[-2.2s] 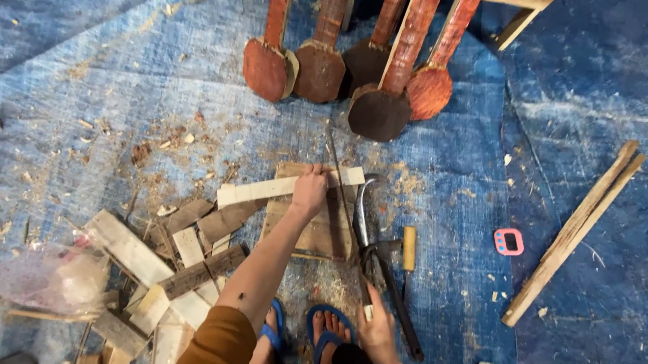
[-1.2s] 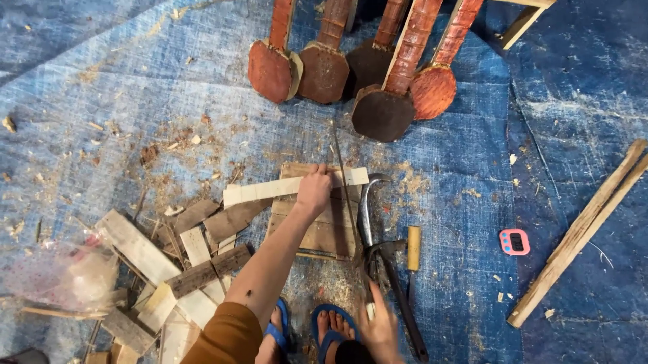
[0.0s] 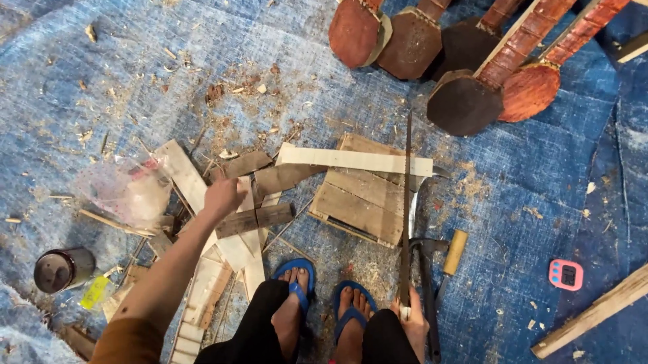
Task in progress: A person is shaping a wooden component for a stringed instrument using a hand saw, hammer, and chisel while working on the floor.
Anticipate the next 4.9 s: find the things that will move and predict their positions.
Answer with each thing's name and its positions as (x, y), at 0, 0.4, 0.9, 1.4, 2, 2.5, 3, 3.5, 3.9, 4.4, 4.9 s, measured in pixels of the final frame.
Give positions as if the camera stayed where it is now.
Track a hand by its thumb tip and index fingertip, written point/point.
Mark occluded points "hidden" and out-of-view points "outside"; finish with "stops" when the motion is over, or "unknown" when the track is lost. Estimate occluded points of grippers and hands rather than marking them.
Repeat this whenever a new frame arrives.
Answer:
hand saw: (407, 217) (404, 210) (412, 211) (401, 210) (402, 213) (406, 213) (401, 213) (407, 193) (402, 219) (404, 213) (405, 202)
wide pale wooden slat: (249, 238) (243, 239) (158, 210) (339, 201) (396, 174) (403, 168) (402, 165) (399, 164) (394, 160) (388, 158) (383, 159)
left hand: (245, 192)/(237, 185) (256, 198)/(233, 193) (166, 143)/(152, 123) (355, 174)/(370, 141) (368, 172)/(383, 141) (372, 170)/(383, 145) (376, 164)/(380, 146) (374, 157)/(377, 148) stops
right hand: (395, 309)/(405, 285) (394, 298)/(402, 277) (396, 297)/(409, 277) (389, 295)/(401, 276) (390, 300)/(402, 283) (395, 303)/(406, 283) (389, 303)/(406, 280) (397, 272)/(410, 249) (391, 309)/(403, 290) (392, 303)/(403, 286) (396, 293)/(406, 269)

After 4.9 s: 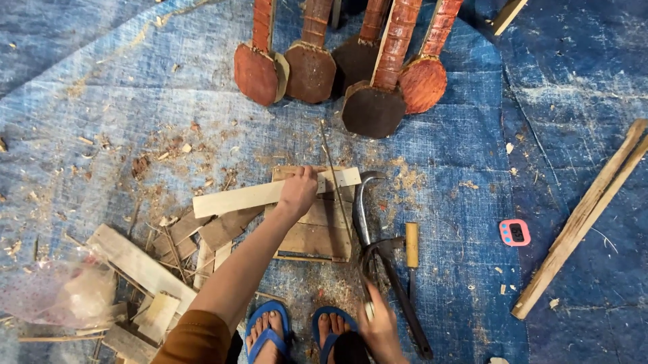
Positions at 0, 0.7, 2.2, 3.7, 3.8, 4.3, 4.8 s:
wide pale wooden slat: (276, 192) (269, 193) (262, 193) (274, 191) stops

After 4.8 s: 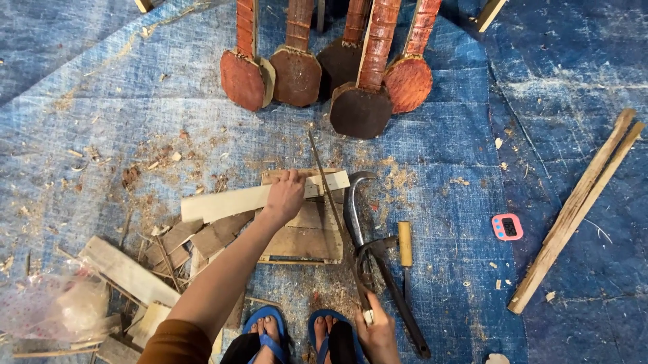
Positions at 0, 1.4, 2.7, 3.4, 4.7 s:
wide pale wooden slat: (265, 196) (261, 206) (246, 205) (247, 203) (255, 207)
left hand: (297, 189)/(298, 175) (298, 196)/(296, 179) (288, 203)/(294, 182) (294, 208)/(296, 180) (293, 195)/(294, 180)

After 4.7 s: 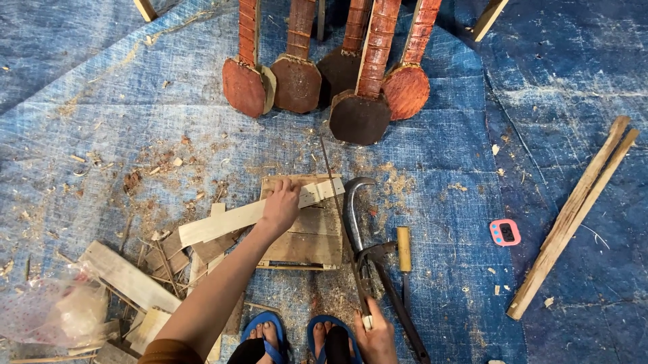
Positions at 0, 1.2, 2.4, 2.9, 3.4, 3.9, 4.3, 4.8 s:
hand saw: (345, 231) (345, 230) (320, 204) (322, 206) (325, 216) (333, 233) (340, 250) (330, 228)
right hand: (357, 317)/(362, 298) (360, 318)/(365, 296) (340, 284)/(346, 259) (338, 283)/(346, 256) (349, 294)/(350, 270) (358, 319)/(356, 296) (365, 340)/(365, 316) (351, 313)/(354, 293)

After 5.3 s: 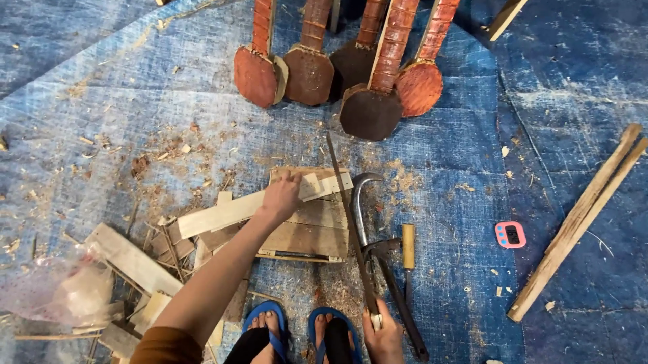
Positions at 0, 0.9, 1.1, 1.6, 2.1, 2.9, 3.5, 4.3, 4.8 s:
hand saw: (352, 229) (351, 232) (351, 231) (342, 232) (340, 233) (342, 234) (355, 233) (367, 241) (371, 226)
wide pale wooden slat: (259, 204) (265, 205) (266, 204) (270, 203) (269, 204) (269, 202) (261, 205) (209, 212) (192, 213)
left hand: (295, 198)/(297, 175) (296, 194)/(305, 177) (297, 193)/(303, 179) (296, 194)/(307, 175) (297, 195)/(307, 175) (299, 194)/(306, 174) (299, 197)/(305, 180) (269, 197)/(270, 166) (263, 205)/(262, 166)
right hand: (365, 317)/(369, 298) (360, 320)/(366, 305) (361, 319)/(367, 301) (356, 318)/(361, 302) (353, 320)/(361, 294) (354, 325)/(357, 307) (361, 324)/(370, 305) (375, 327)/(385, 308) (383, 311)/(391, 291)

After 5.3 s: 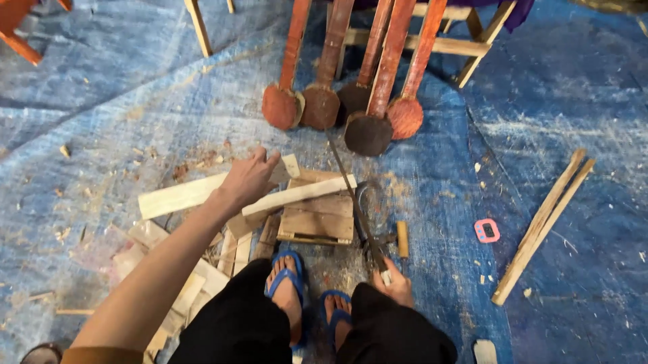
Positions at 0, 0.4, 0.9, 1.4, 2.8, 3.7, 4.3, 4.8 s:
hand saw: (358, 210) (359, 202) (346, 198) (345, 193) (347, 197) (347, 203) (346, 200) (347, 210)
wide pale wooden slat: (219, 187) (220, 189) (259, 196) (270, 195) (281, 195) (284, 197) stops
left hand: (271, 182)/(274, 152) (275, 186)/(278, 158) (300, 193)/(303, 185) (307, 187)/(313, 175) (310, 189)/(312, 175) stops
right hand: (376, 277)/(381, 257) (372, 263)/(382, 247) (363, 261)/(364, 245) (360, 253)/(362, 241) (357, 257)/(358, 248) (360, 265)/(362, 243) (358, 261)/(364, 241) (358, 275)/(364, 257)

